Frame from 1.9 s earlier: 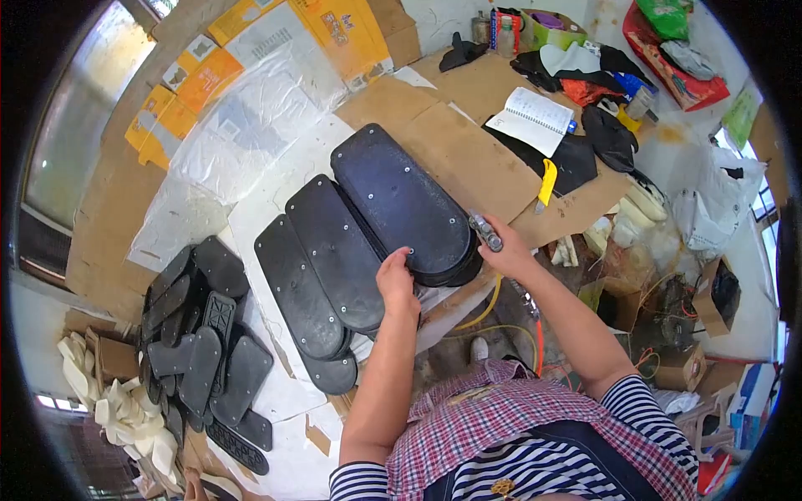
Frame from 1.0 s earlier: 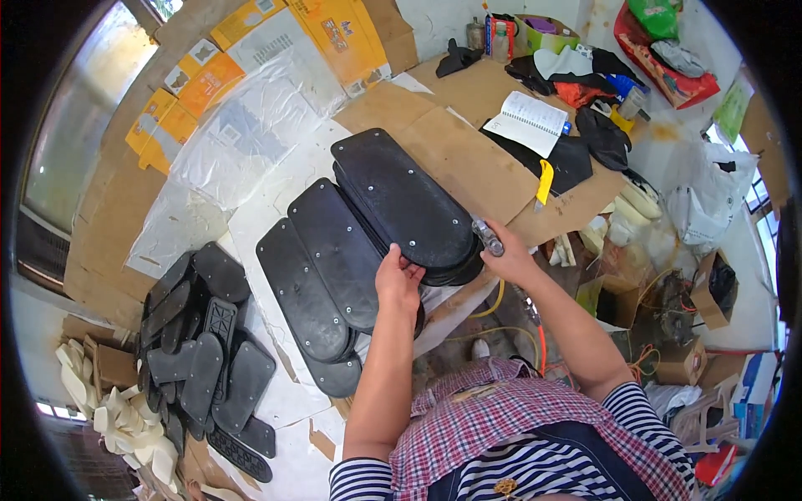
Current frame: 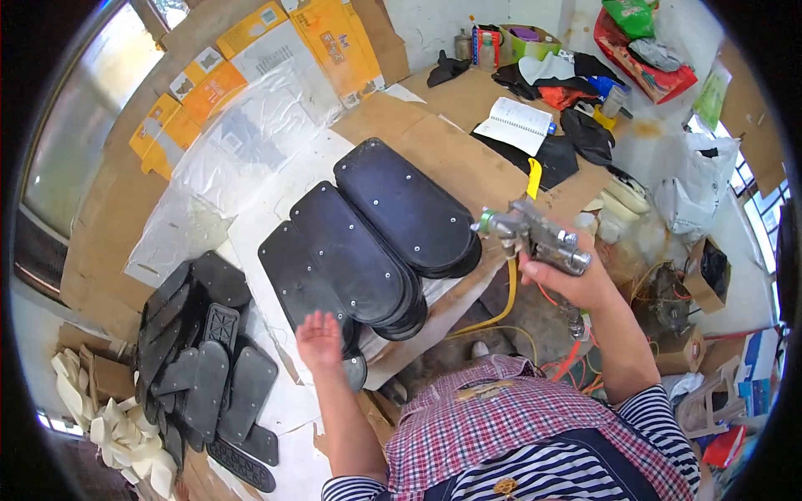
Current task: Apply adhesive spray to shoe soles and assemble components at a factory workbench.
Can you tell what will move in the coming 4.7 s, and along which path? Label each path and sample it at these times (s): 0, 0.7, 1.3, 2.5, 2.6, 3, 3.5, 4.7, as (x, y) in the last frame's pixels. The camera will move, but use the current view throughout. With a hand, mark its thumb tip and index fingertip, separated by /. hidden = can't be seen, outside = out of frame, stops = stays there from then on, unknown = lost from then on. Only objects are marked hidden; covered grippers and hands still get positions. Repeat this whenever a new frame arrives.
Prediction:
metal spray gun: (539, 235) (604, 294) (602, 272) (559, 319) (568, 336) (600, 254) (552, 235) (510, 303)
black studded sole plate: (403, 204) (403, 204) (392, 210) (272, 393) stops
black studded sole plate: (347, 250) (347, 250) (347, 250) (347, 250) (347, 250) (347, 250) (336, 267) (181, 366)
left hand: (297, 327)/(309, 315) (424, 286)/(429, 282) (403, 267)/(402, 268) (314, 349)/(318, 346) (320, 346)/(322, 344) (349, 310)/(353, 310) (342, 285)/(342, 286) (195, 400)/(194, 379)
right hand: (529, 268)/(522, 223) (599, 332)/(588, 275) (600, 308)/(588, 256) (557, 351)/(541, 296) (566, 364)/(545, 315) (589, 295)/(585, 236) (550, 256)/(542, 236) (506, 345)/(492, 282)

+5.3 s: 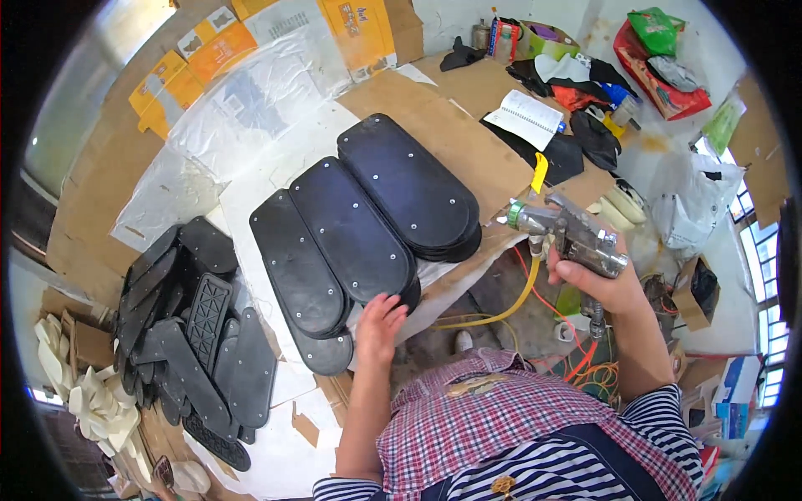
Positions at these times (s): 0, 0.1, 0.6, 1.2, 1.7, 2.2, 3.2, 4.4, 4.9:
metal spray gun: (570, 232) (598, 236) (632, 274) (582, 267) (590, 240) (622, 310) (600, 282) (472, 217) (503, 215)
black studded sole plate: (406, 180) (406, 180) (406, 180) (315, 219) (180, 429) stops
black studded sole plate: hidden hidden hidden (418, 180) (418, 180) (418, 180) (418, 180) (398, 183) (395, 181)
left hand: (375, 303)/(380, 297) (395, 289)/(398, 282) (412, 257)/(414, 250) (272, 273)/(278, 263) (267, 321)/(276, 315) (398, 281)/(396, 276) (438, 246)/(447, 245) (408, 250)/(391, 239) (375, 227)/(377, 221)
right hand: (564, 263)/(558, 219) (588, 269)/(583, 222) (623, 307)/(618, 255) (573, 301)/(569, 251) (576, 272)/(571, 226) (615, 340)/(608, 289) (591, 315)/(588, 260) (473, 229)/(474, 203) (500, 236)/(496, 205)

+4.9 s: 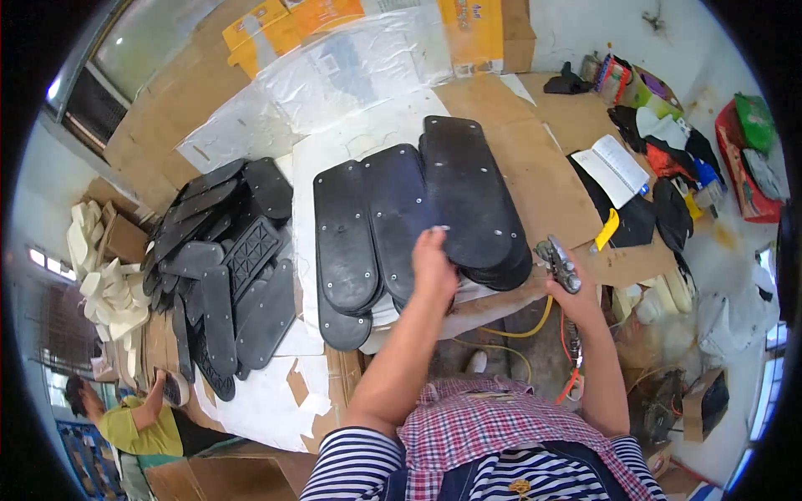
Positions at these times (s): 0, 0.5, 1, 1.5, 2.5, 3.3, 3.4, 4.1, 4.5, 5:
metal spray gun: (559, 264) (518, 278) (546, 335) (578, 404) (618, 287) (620, 389) (633, 384) (604, 355) (591, 307) (622, 342)
black studded sole plate: (466, 193) (212, 225) (182, 237) (182, 237) (182, 237) hidden hidden hidden hidden hidden
black studded sole plate: (396, 215) (396, 215) (396, 215) (396, 215) (267, 220) (239, 255) stops
black studded sole plate: hidden (473, 194) (473, 194) (473, 194) (473, 194) (473, 194) (473, 194) (412, 193) (197, 228) (190, 229)
left hand: (432, 229)/(437, 224) (186, 299)/(213, 285) (315, 295)/(325, 291) (379, 283)/(385, 280) (240, 261)/(250, 253) (452, 288)/(458, 285) (469, 284)/(474, 281) (359, 236)/(367, 225) (221, 269)/(237, 254) (440, 298)/(446, 295)
right hand: (548, 283)/(556, 250) (503, 309)/(512, 260) (526, 368)/(541, 314) (557, 436)/(565, 382) (589, 310)/(600, 289) (598, 421)/(620, 364) (608, 413)/(632, 359) (580, 388)/(602, 327) (559, 335)/(572, 300) (593, 367)/(612, 328)

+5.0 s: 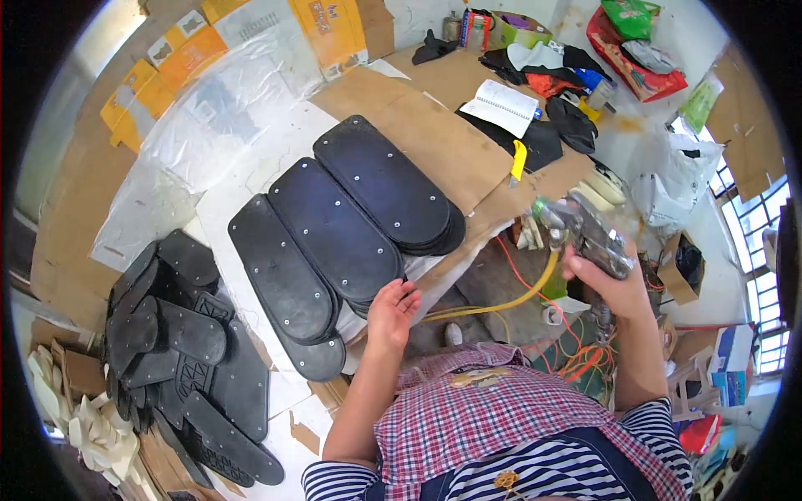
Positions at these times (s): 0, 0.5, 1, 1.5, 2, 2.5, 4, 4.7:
metal spray gun: (586, 233) (622, 266) (602, 258) (541, 263) (432, 268) (484, 373) (363, 389) (436, 412)
black studded sole plate: (382, 180) (382, 180) (387, 175) (255, 215) (173, 339) stops
left hand: (395, 286)/(399, 281) (423, 264)/(424, 260) (415, 240)/(415, 239) (238, 275)/(237, 267) (223, 391)/(230, 386) (244, 371)/(258, 372) (255, 352)/(260, 347) (314, 332)/(318, 328)
right hand: (573, 266)/(571, 227) (613, 300)/(606, 250) (600, 294)/(586, 239) (541, 299)/(525, 240) (426, 317)/(412, 256) (485, 403)/(458, 355) (359, 422)/(353, 358) (424, 451)/(421, 384)

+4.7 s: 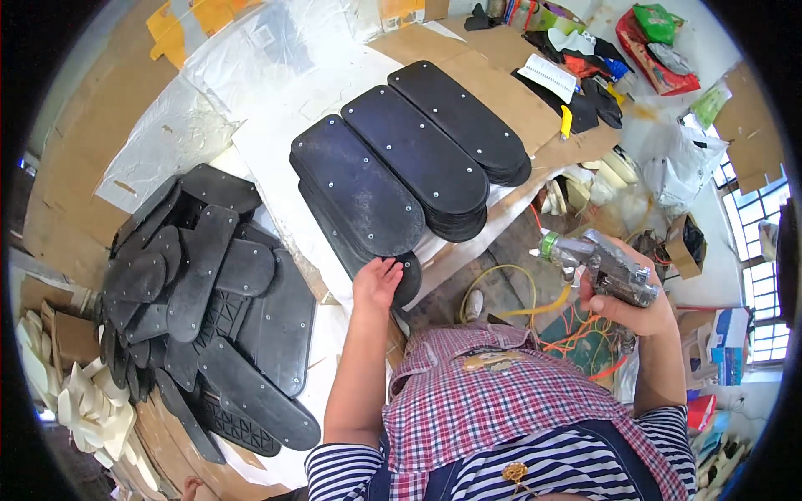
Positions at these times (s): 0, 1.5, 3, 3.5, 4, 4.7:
metal spray gun: (601, 264) (635, 286) (588, 250) (600, 226) (641, 293) (655, 239)
black studded sole plate: (357, 185) (357, 185) (287, 163) (234, 238) stops
left hand: (376, 260)/(379, 258) (371, 232)/(373, 230) (260, 209)/(266, 196) (248, 293)/(256, 285) (329, 240)/(347, 253) (434, 219)/(440, 218)
right hand: (592, 311)/(582, 243) (628, 311)/(627, 260) (579, 283)/(577, 231) (592, 259)/(589, 205) (632, 322)/(632, 272) (650, 270)/(638, 222)

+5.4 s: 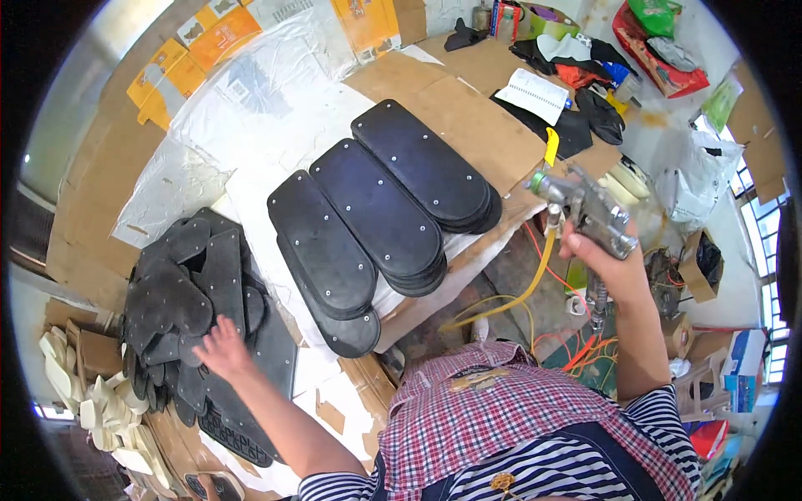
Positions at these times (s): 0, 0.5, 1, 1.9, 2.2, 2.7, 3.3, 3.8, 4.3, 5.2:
metal spray gun: (589, 212) (626, 207) (662, 260) (623, 232) (602, 229) (493, 265) (503, 334) (512, 366) (497, 359) (457, 325)
black studded sole plate: (169, 301) (172, 283) stops
black studded sole plate: (420, 160) (420, 160) (420, 160) (417, 151) (390, 152) (172, 317) (151, 323) stops
left hand: (197, 346)/(208, 331) (342, 267)/(350, 260) (394, 247)/(398, 244) (425, 198)/(425, 197) (367, 193)/(368, 189) (200, 357)/(222, 347) (262, 347)/(266, 343) (347, 312)/(354, 309) (353, 301)/(359, 295) (325, 281)/(329, 273)
right hand: (570, 245)/(569, 207) (614, 237)/(612, 198) (654, 293)/(648, 244) (620, 262)/(612, 217) (606, 254)/(593, 211) (495, 307)/(478, 245) (496, 369)/(490, 307) (498, 405)/(498, 336) (479, 404)/(476, 333) (449, 356)/(449, 307)

